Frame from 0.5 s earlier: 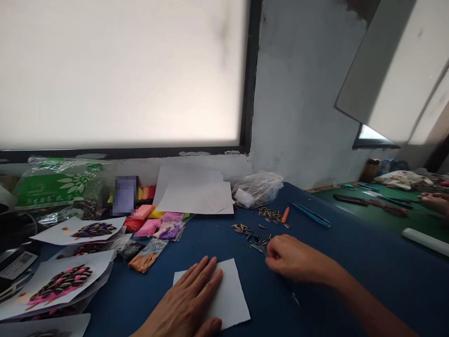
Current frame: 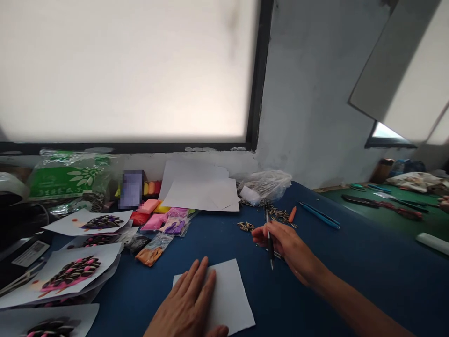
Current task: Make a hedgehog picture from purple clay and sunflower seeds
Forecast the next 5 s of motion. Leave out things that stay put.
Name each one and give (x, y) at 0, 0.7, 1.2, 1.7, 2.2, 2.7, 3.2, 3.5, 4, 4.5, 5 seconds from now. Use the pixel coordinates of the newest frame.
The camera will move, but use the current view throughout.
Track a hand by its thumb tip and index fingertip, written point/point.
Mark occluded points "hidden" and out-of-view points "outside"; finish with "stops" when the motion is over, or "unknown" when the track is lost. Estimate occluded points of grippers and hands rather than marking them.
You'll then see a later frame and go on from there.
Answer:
black pen: (269, 242) (222, 267) (220, 269) (210, 271) stops
left hand: (227, 323)/(218, 270) (199, 324)/(194, 267) outside/(195, 264) outside/(195, 261) (195, 329)/(196, 263) (195, 329)/(197, 261) (192, 333)/(197, 263) (193, 331)/(196, 266) (197, 330)/(195, 267) outside/(195, 269) (196, 332)/(196, 268)
right hand: (262, 220)/(255, 235) (196, 276)/(208, 280) (191, 283)/(200, 287) (188, 284)/(195, 288) (187, 283)/(193, 288) (184, 287)/(192, 289) (189, 290)/(190, 289) stops

